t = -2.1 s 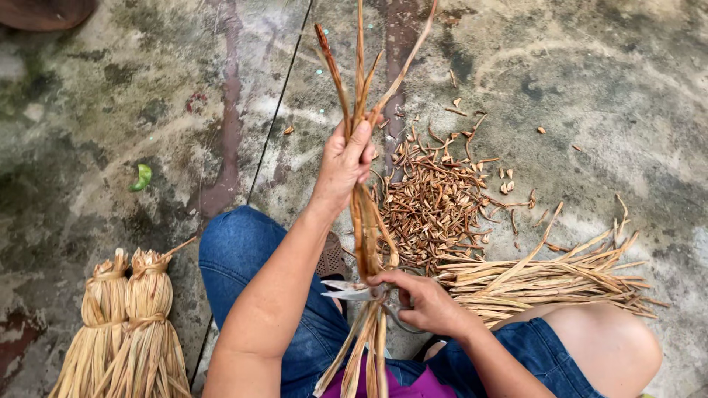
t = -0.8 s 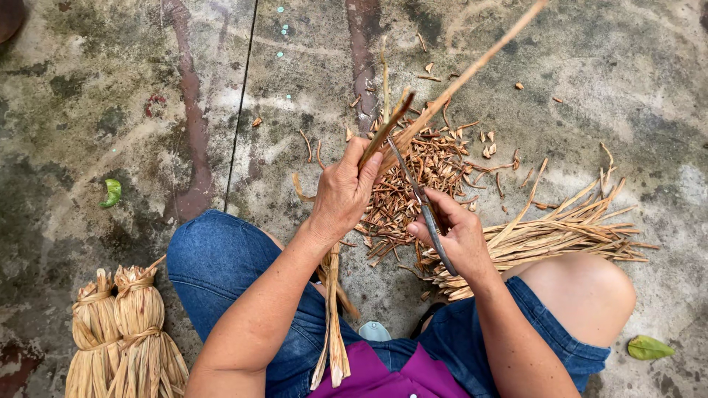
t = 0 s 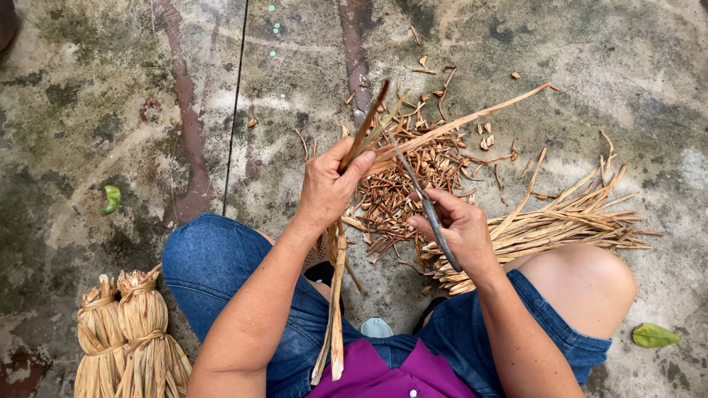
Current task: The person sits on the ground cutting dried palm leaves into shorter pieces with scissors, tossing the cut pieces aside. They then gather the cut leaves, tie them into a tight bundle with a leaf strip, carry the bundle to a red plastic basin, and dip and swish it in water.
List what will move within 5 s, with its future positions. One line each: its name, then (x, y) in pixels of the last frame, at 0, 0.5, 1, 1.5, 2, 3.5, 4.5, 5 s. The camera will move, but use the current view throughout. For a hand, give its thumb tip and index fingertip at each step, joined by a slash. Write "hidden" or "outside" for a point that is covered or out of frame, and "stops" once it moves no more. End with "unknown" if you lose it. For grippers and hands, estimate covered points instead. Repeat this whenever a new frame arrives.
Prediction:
metal scissors: (426, 202) (421, 217) (411, 217) (444, 206) (427, 213) (472, 211) (432, 231) (421, 237)
handful of dried leaf stalks: (341, 193) (335, 200) (338, 210) (332, 212) (337, 231) (333, 232) (324, 216) (318, 218)
left hand: (371, 155)/(369, 155) (362, 154)/(356, 145) (373, 174)/(368, 161) (355, 163)/(363, 158) (380, 192)/(379, 177) (344, 202)/(358, 181) (312, 161)/(322, 140) (299, 162)/(310, 140)
right hand: (411, 222)/(417, 192) (404, 238)/(409, 208) (397, 241)/(402, 211) (417, 225)/(425, 199) (406, 239)/(427, 199) (461, 216)/(447, 209) (422, 246)/(413, 231) (411, 249)/(400, 235)

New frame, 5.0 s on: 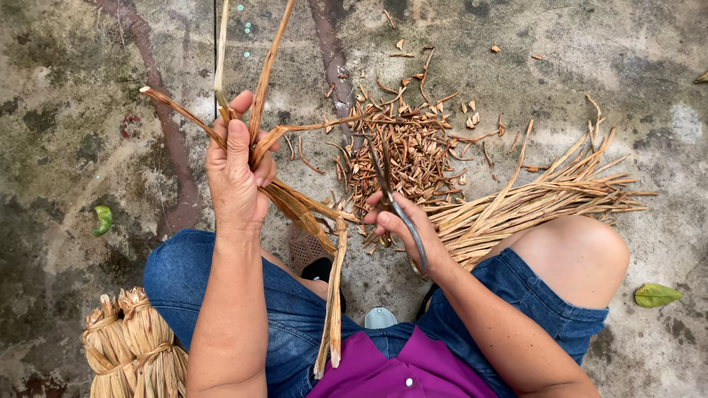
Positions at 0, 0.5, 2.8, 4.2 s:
metal scissors: (392, 199) (406, 173) hidden hidden
handful of dried leaf stalks: (268, 186) (276, 190) (557, 77) hidden
left hand: (233, 123)/(246, 98) (249, 124)/(265, 104) outside outside
right hand: (380, 213)/(371, 201) (396, 184)/(388, 186) (519, 87)/(510, 87) (603, 20)/(599, 47)

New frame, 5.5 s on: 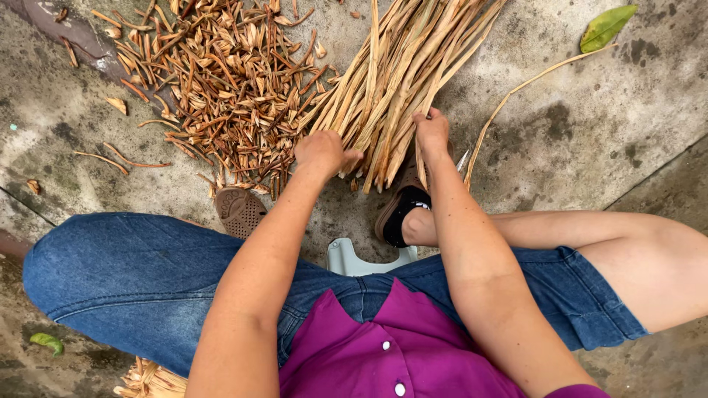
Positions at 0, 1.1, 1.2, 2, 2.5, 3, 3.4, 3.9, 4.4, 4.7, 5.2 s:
large bundle of dried leaf stalks: (398, 83) (403, 74) (401, 78) (425, 50) (431, 42) (426, 51) (436, 42) (412, 20) (419, 17) outside (530, 56)
single long leaf strip: (511, 94) (511, 94) (511, 94) (511, 94) (511, 94) (511, 94) (550, 81) (492, 67) outside outside outside
left hand: (367, 153)/(331, 154) (381, 72)/(336, 50) (338, 98)/(323, 99) (402, 69)/(371, 48) (449, 113)/(386, 43) (431, 95)/(389, 26) (418, 93)/(399, 28) (423, 78)/(417, 46) (441, 123)/(447, 106) (484, 151)/(491, 91) outside/(508, 296)
right hand: (411, 96)/(421, 91) (435, 24)/(409, 51) (443, 31)/(411, 54) (485, 13)/(442, 39) outside/(423, 17) (469, 0)/(462, 35) (546, 72)/(570, 76) (499, 65)/(491, 60) (434, 117)/(431, 121) (508, 109)/(492, 97) outside

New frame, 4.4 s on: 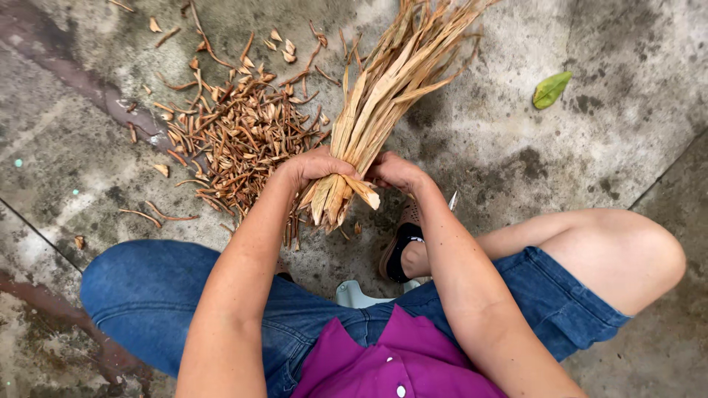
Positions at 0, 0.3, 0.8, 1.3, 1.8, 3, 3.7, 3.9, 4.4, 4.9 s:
large bundle of dried leaf stalks: (371, 111) (362, 100) (410, 240) (391, 207) (418, 178) (400, 166) (410, 140) (406, 139) (391, 127) (400, 100)
single long leaf strip: (375, 67) (314, 2) (294, 73) (311, 97) (344, 117) (337, 145) (367, 127) (368, 125) (338, 115) (328, 132)
left hand: (354, 174)/(364, 165) (348, 181)/(356, 148) (299, 310)/(295, 227) (326, 239)/(313, 187) (323, 201)/(308, 173) (323, 206)/(318, 194) (348, 202)/(323, 171) (351, 193)/(329, 170) (337, 179)/(322, 171) (330, 162)/(317, 147)
right hand: (357, 173)/(357, 176) (371, 158)/(364, 152) (350, 342)/(319, 330) (351, 304)/(338, 305) (345, 210)/(324, 168) (337, 226)/(298, 166) (343, 188)/(334, 178) (344, 190)/(334, 179) (350, 231)/(341, 220) (341, 169)/(315, 158)

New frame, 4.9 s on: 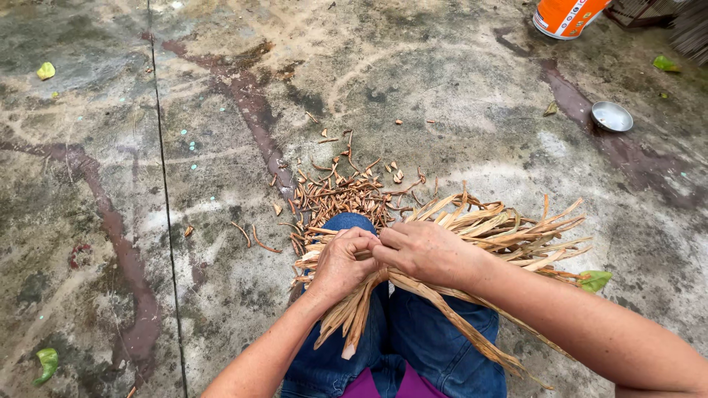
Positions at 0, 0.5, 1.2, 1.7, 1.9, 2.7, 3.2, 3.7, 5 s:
large bundle of dried leaf stalks: (442, 243) (439, 236) (439, 235) (441, 232) (441, 230) (443, 228) (443, 231) (442, 230) (427, 223)
single long leaf strip: (374, 256) (380, 252) (383, 250) (384, 251) (384, 251) (384, 252) (387, 249) (387, 247) (378, 237)
left hand: (384, 263)/(380, 250) (384, 254)/(377, 246) (383, 251)/(378, 239) (381, 250)/(374, 237) (382, 245)/(380, 238) (379, 237)/(378, 229) (377, 234)/(383, 230) (380, 236)/(380, 228) (372, 239)/(368, 227)
right hand: (393, 266)/(382, 252) (380, 254)/(389, 263) (396, 247)/(397, 237) (369, 244)/(379, 235) (370, 233)/(385, 226) (381, 238)/(387, 234) (390, 234)/(397, 227) (392, 230)/(398, 220) (380, 239)/(385, 232)

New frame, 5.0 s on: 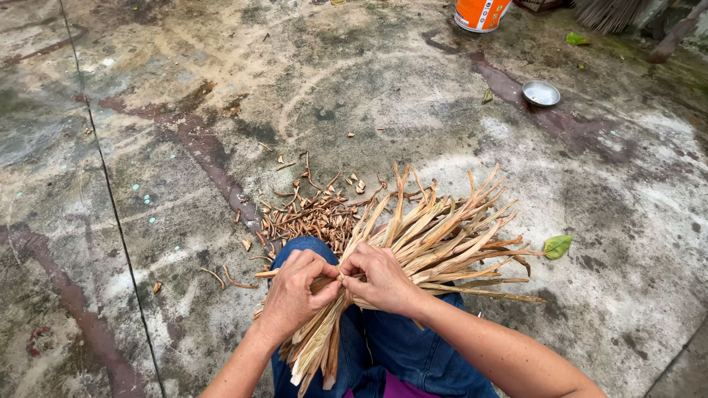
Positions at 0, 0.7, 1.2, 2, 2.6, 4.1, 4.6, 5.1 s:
large bundle of dried leaf stalks: (387, 256) (378, 248) (324, 204) (365, 198) (356, 194) (368, 268) (311, 216) (275, 229)
single long leaf strip: (342, 282) hidden hidden hidden hidden hidden (329, 221) (304, 247)
left hand: (336, 286)/(329, 276) (263, 255)/(262, 244) (354, 235)/(327, 180) (393, 220)/(336, 157) (382, 204)/(319, 145) (384, 231)/(369, 201) (314, 198)/(291, 168) (274, 229)/(268, 189)
right hand: (344, 282)/(349, 274) (365, 255)/(345, 230) (345, 200)/(338, 144) (378, 238)/(362, 137) (352, 219)/(341, 139) (298, 223)/(337, 219) (371, 235)/(371, 144) (388, 326)/(356, 256)

